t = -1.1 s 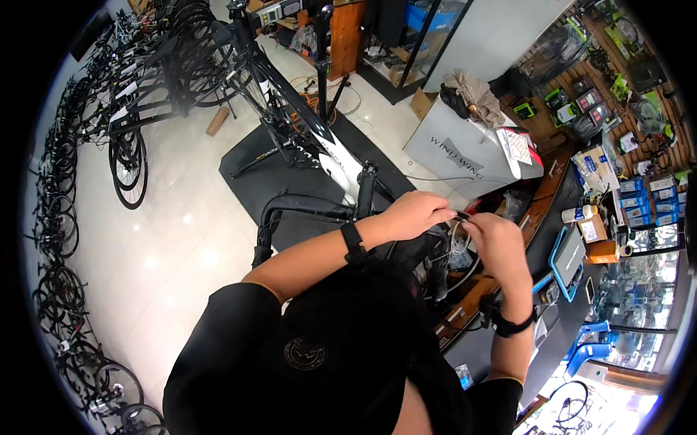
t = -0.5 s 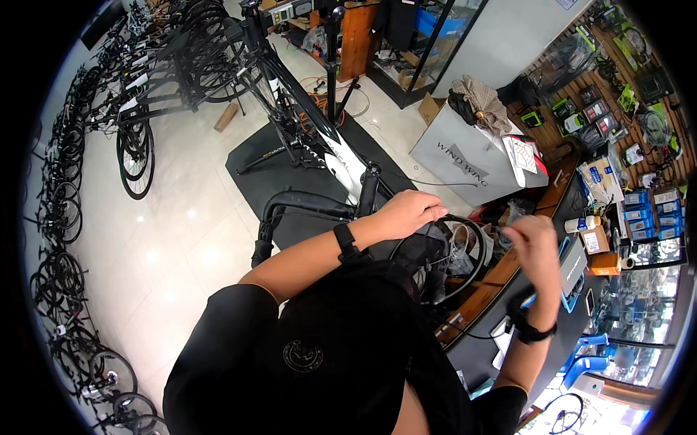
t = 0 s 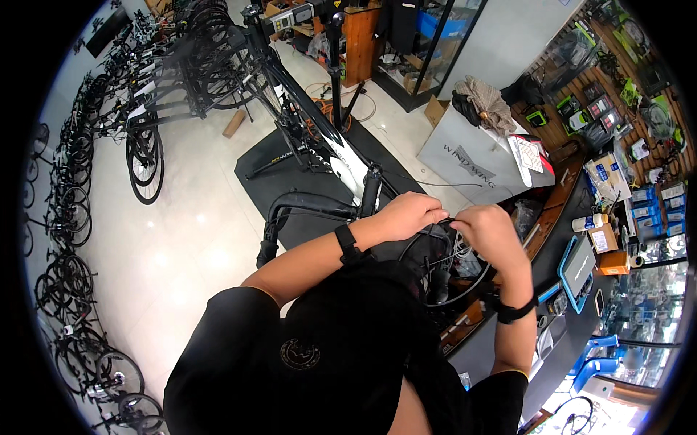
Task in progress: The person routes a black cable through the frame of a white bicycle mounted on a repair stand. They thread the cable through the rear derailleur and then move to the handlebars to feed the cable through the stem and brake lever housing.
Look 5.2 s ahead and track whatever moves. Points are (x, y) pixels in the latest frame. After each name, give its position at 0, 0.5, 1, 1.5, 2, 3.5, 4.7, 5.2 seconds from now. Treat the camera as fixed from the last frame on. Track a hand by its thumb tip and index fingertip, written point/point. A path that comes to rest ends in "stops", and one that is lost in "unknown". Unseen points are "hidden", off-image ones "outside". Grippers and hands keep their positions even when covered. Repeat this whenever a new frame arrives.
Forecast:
black cable housing: (482, 257) (489, 246) (472, 253) (465, 250) (465, 254) (486, 246) (486, 249) (487, 237)
left hand: (445, 213)/(430, 215) (437, 201)/(426, 206) (424, 183)/(408, 190) (422, 188)/(406, 190) (427, 205)/(418, 199) (443, 246)/(446, 244) (441, 250)/(445, 247) (429, 260)/(431, 259)
right hand: (463, 226)/(470, 222) (491, 215)/(491, 221) (453, 194)/(451, 201) (442, 202)/(440, 213) (428, 214)/(431, 223) (436, 223)/(440, 230) (433, 229)/(437, 230) (459, 196)/(459, 203)

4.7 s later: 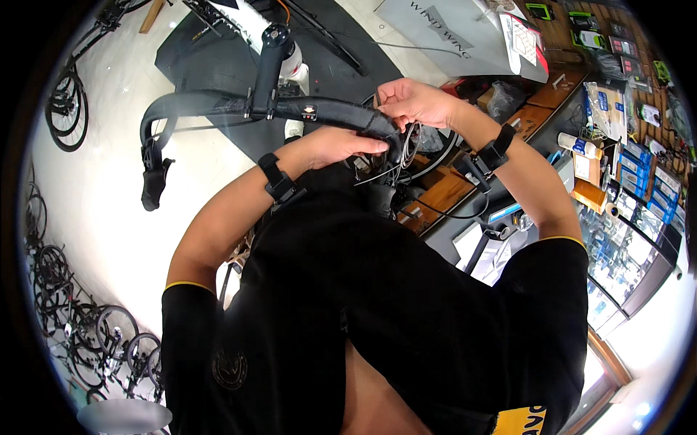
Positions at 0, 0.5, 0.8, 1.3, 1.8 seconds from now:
black cable housing: (453, 133) (456, 117) stops
left hand: (388, 146)/(396, 140) (371, 157)/(374, 154) (353, 163)/(355, 154) (348, 160)/(352, 138) (423, 119)/(423, 105)
right hand: (379, 113)/(386, 115) (426, 68)/(424, 75) (421, 64)/(427, 56) (456, 75)/(463, 74) (438, 128)/(437, 115)

